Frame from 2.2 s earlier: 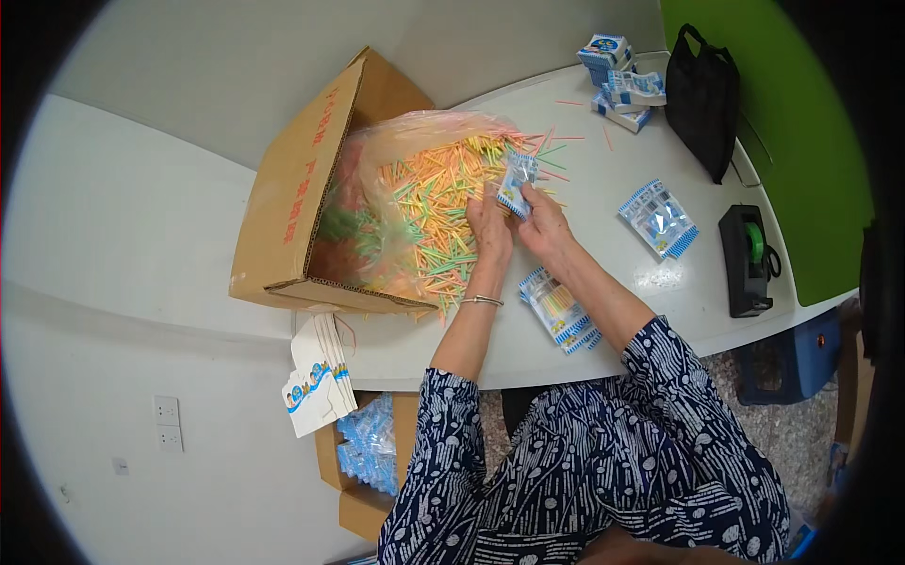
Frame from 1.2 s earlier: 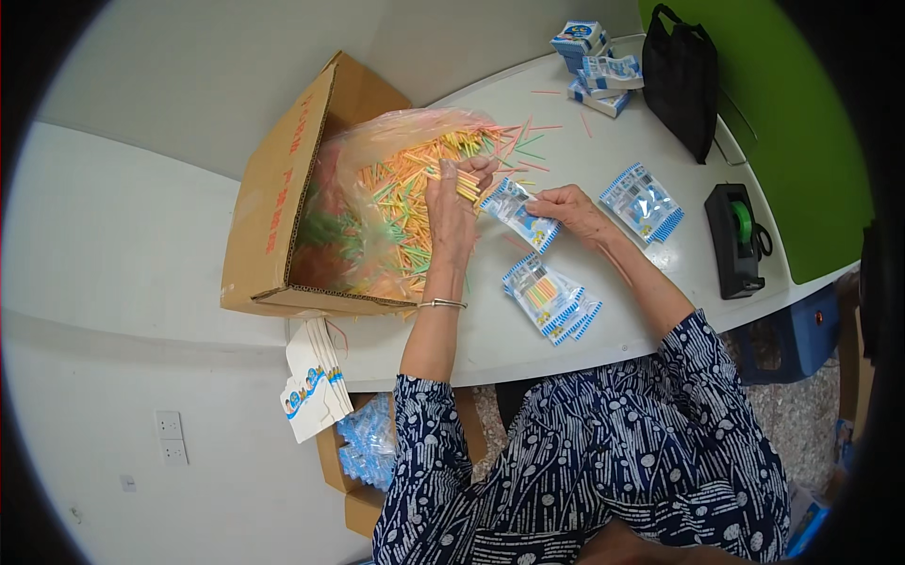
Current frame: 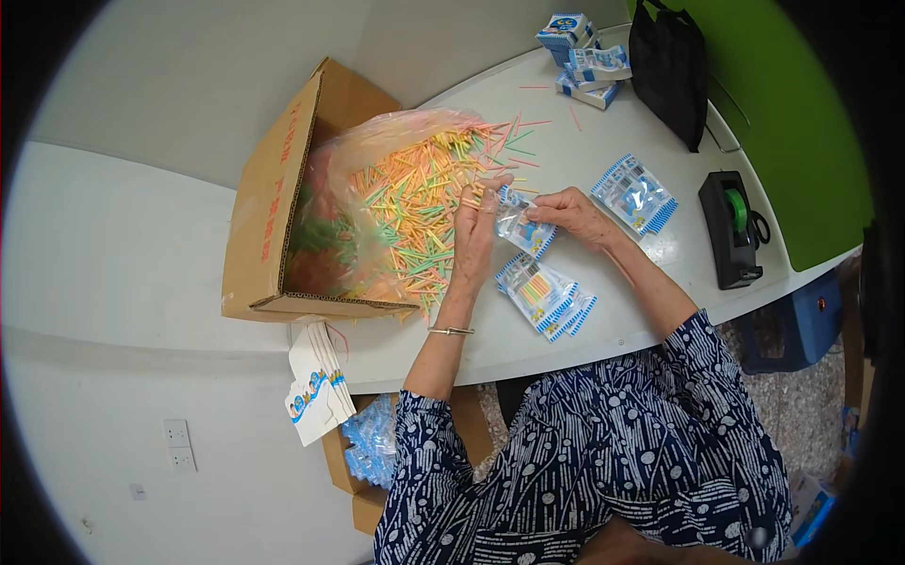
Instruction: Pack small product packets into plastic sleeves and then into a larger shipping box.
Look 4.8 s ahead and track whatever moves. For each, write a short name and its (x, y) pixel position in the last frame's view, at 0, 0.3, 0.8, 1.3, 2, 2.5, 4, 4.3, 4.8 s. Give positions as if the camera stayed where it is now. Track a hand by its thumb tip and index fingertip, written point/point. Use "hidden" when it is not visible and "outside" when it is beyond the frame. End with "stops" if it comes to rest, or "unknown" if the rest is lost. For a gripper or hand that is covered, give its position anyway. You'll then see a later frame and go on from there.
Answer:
blue and white plastic sleeve: (522, 223) (511, 210) (504, 204) (512, 208) (520, 231) (535, 286) stops
blue and white plastic sleeve: (633, 195) (633, 195) (633, 195) (633, 195) (633, 195) (632, 188) (550, 231) stops
bunch of colorful sticks: (484, 202) (515, 220) (508, 214) (516, 217) (521, 239) (532, 286) stops
left hand: (492, 191)/(503, 181) (505, 201)/(497, 182) (495, 197)/(483, 176) (508, 199)/(494, 177) (519, 211)/(506, 191) (530, 263)/(517, 236) (473, 179)/(447, 187) (459, 184)/(447, 189) (444, 186)/(436, 182)
right hand: (531, 215)/(525, 222) (527, 204)/(514, 202) (520, 202)/(509, 204) (521, 218)/(514, 220) (534, 240)/(538, 241) (643, 193)/(648, 180) (558, 222)/(568, 231) stops

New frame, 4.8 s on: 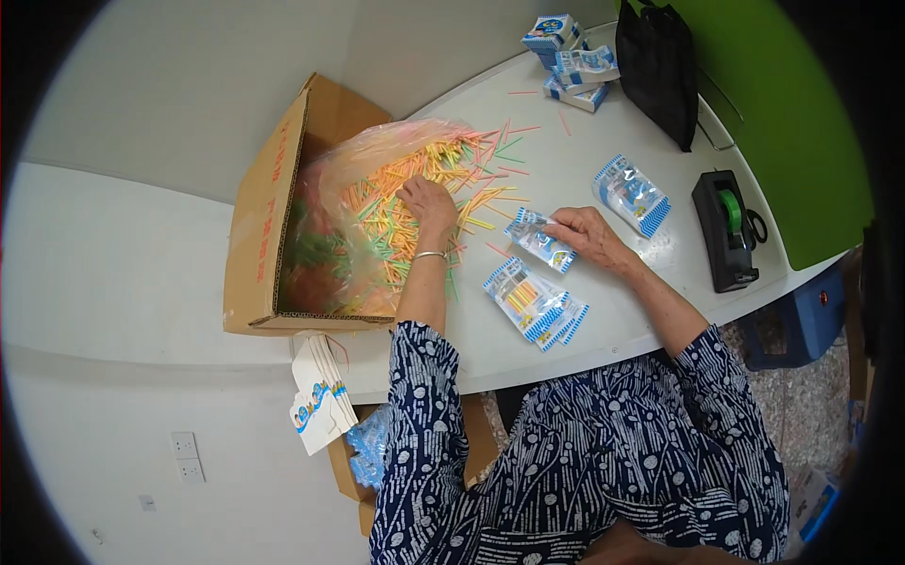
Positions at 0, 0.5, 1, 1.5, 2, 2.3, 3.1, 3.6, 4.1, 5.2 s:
blue and white plastic sleeve: (542, 239) (541, 227) (546, 218) (545, 218) (546, 213) (531, 180) (500, 190) (521, 228) (531, 232) (550, 196)
bunch of colorful sticks: hidden hidden hidden hidden hidden (436, 188) (446, 196) (465, 191) (512, 219) (554, 204)
left hand: (435, 196)/(428, 192) (466, 206)/(458, 195) (470, 232)/(471, 193) (464, 183)/(462, 170) (444, 179)/(443, 175) (423, 172)/(431, 174) (432, 181)/(447, 180) (454, 170)/(475, 165) (495, 197)/(517, 189) (496, 256)/(497, 249)
right hand: (548, 230)/(558, 239) (550, 218)/(557, 233) (554, 211)/(561, 228) (555, 212)/(558, 226) (553, 205)/(558, 220) (536, 182)/(531, 190) (512, 182)/(507, 183) (531, 224)/(529, 235) (538, 226)/(535, 236) (560, 192)/(551, 198)

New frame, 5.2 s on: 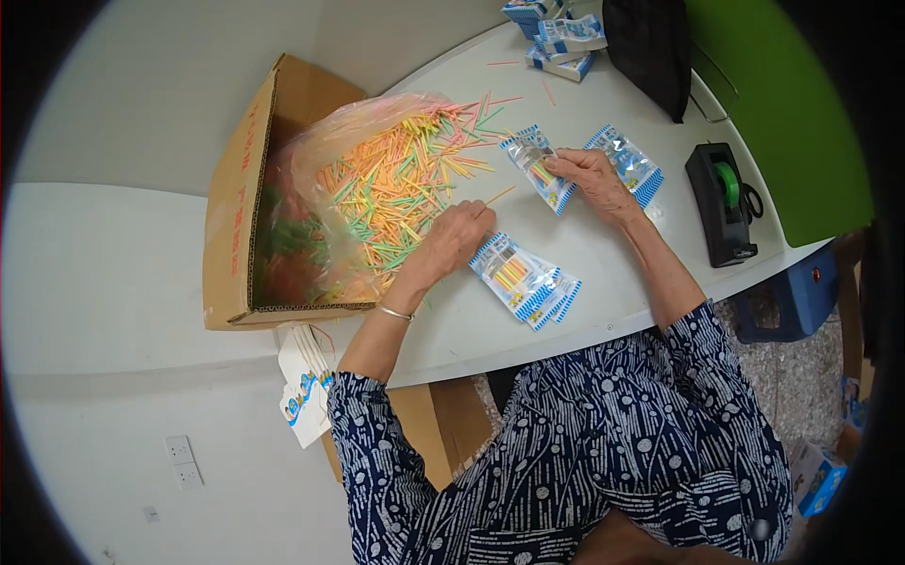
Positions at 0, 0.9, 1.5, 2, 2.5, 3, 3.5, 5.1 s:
blue and white plastic sleeve: (539, 168) (532, 178) (526, 191) (531, 193) (537, 209) (533, 198) (531, 200) (546, 230)
blue and white plastic sleeve: (625, 164) (625, 164) (625, 164) (625, 164) (625, 164) (625, 164) (625, 164) (543, 196)
bunch of colorful sticks: (543, 177) (534, 187) (527, 198) (530, 200) (537, 217) (538, 206) (535, 204) (548, 227)
few colorful sticks: (495, 198) (450, 142) (482, 140) (513, 179) hidden hidden hidden hidden
left hand: (483, 233)/(484, 225) (461, 143)/(444, 120) (491, 144)/(474, 115) (503, 162)/(508, 148) (514, 171)/(510, 151) (528, 184)/(510, 147) (533, 184)/(518, 149) (522, 178)/(521, 173)
right hand: (549, 164)/(539, 171) (542, 173)/(532, 180) (536, 186)/(528, 193) (536, 183)/(524, 186) (533, 195)/(524, 200) (531, 211)/(528, 210) (532, 216)/(533, 217) (548, 188)/(551, 190)

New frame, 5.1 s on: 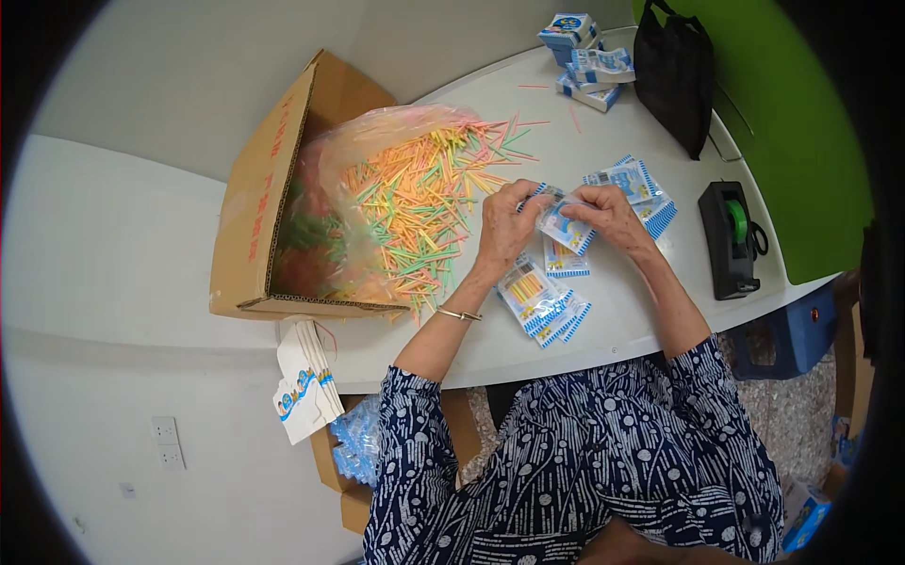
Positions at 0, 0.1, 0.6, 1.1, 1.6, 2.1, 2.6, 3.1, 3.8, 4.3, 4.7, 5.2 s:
blue and white plastic sleeve: (561, 219) (556, 223) (544, 227) (550, 218) (547, 219) (549, 219) (527, 174) (467, 164) (440, 168) (481, 210) (497, 211) (505, 220)
bunch of colorful sticks: hidden hidden hidden hidden hidden hidden (402, 173) (443, 191) (400, 190) (404, 169) (443, 180) (469, 198)
left hand: (542, 199)/(542, 195) (538, 207)/(534, 205) (442, 171)/(423, 165) (501, 172)/(458, 172) (455, 196)/(423, 185) (436, 190)/(426, 183) (413, 169)/(412, 170) (439, 174)/(430, 170) (393, 171)/(399, 171) (386, 150)/(408, 143) (429, 158)/(457, 159) (463, 177)/(483, 169)
right hand: (567, 211)/(569, 214) (561, 216)/(566, 224) (556, 221)/(566, 235) (558, 216)/(565, 229) (556, 217)/(562, 230) (556, 215)/(561, 228) (532, 178)/(530, 187) (464, 170)/(455, 166) (453, 161)/(446, 157) (492, 205)/(488, 210) (506, 211)/(501, 215) (511, 216)/(506, 223)

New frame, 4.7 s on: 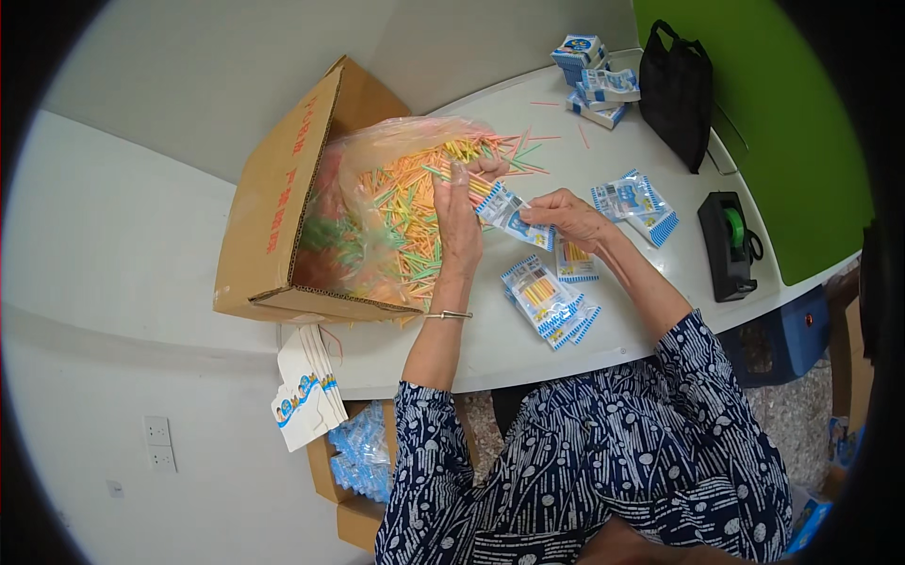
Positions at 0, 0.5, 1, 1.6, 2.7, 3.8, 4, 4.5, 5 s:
blue and white plastic sleeve: (515, 216) (525, 224) (528, 216) (580, 231) (588, 248) (573, 253) stops
blue and white plastic sleeve: (625, 198) (625, 198) (625, 198) (625, 198) (617, 199) (559, 226) (560, 209) (575, 204) (571, 202)
bunch of colorful sticks: (468, 184) (490, 203) (521, 229) (568, 240) (574, 258) stops
left hand: (454, 162)/(478, 165) (483, 183)/(501, 177) (511, 198)/(507, 180) (564, 224)/(556, 199) (563, 242)/(557, 216) (541, 212)/(538, 208) (532, 198)/(519, 193) (480, 184)/(444, 178) (441, 193)/(435, 193)
right hand: (522, 217)/(516, 222) (526, 222)/(521, 229) (527, 220)/(522, 226) (566, 251)/(566, 253) (622, 202)/(625, 188) (569, 223)/(584, 229) (576, 212)/(594, 218) (591, 204)/(608, 216) (584, 203)/(602, 218)

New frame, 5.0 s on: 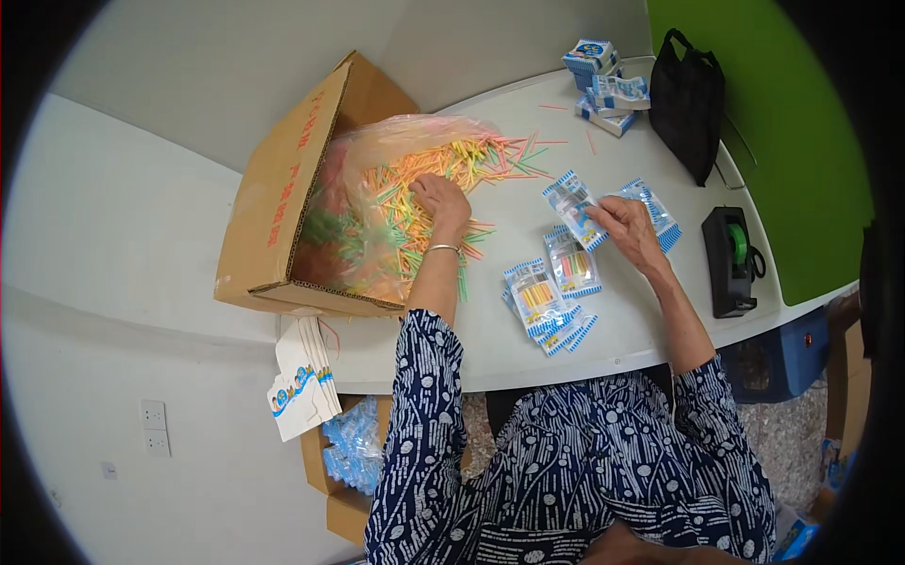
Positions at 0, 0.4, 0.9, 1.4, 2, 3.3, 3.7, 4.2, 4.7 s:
blue and white plastic sleeve: (575, 209) (542, 186) (493, 171) (495, 174) (525, 220) (545, 225) (565, 261) (570, 269) (570, 269)
blue and white plastic sleeve: (636, 206) (636, 206) (636, 206) (636, 206) (636, 206) (636, 206) (636, 206) (611, 226) (626, 205)
bunch of colorful sticks: hidden (426, 187) (464, 189) (466, 184) (474, 179) (546, 233) (564, 266) (570, 272) (570, 272)
left hand: (447, 192)/(440, 192) (436, 175)/(425, 181) (458, 171)/(463, 174) (463, 170)/(466, 169) (458, 156)/(478, 157) (544, 208)/(539, 182) (565, 246)/(559, 226) (581, 223)/(566, 203) (596, 215)/(579, 193)
right hand: (588, 211)/(606, 227) (549, 192)/(548, 204) (491, 177)/(484, 175) (505, 173)/(497, 170) (537, 221)/(537, 232) (549, 234)/(543, 236) (597, 233)/(601, 226) (623, 209)/(626, 202) (621, 200)/(624, 187)

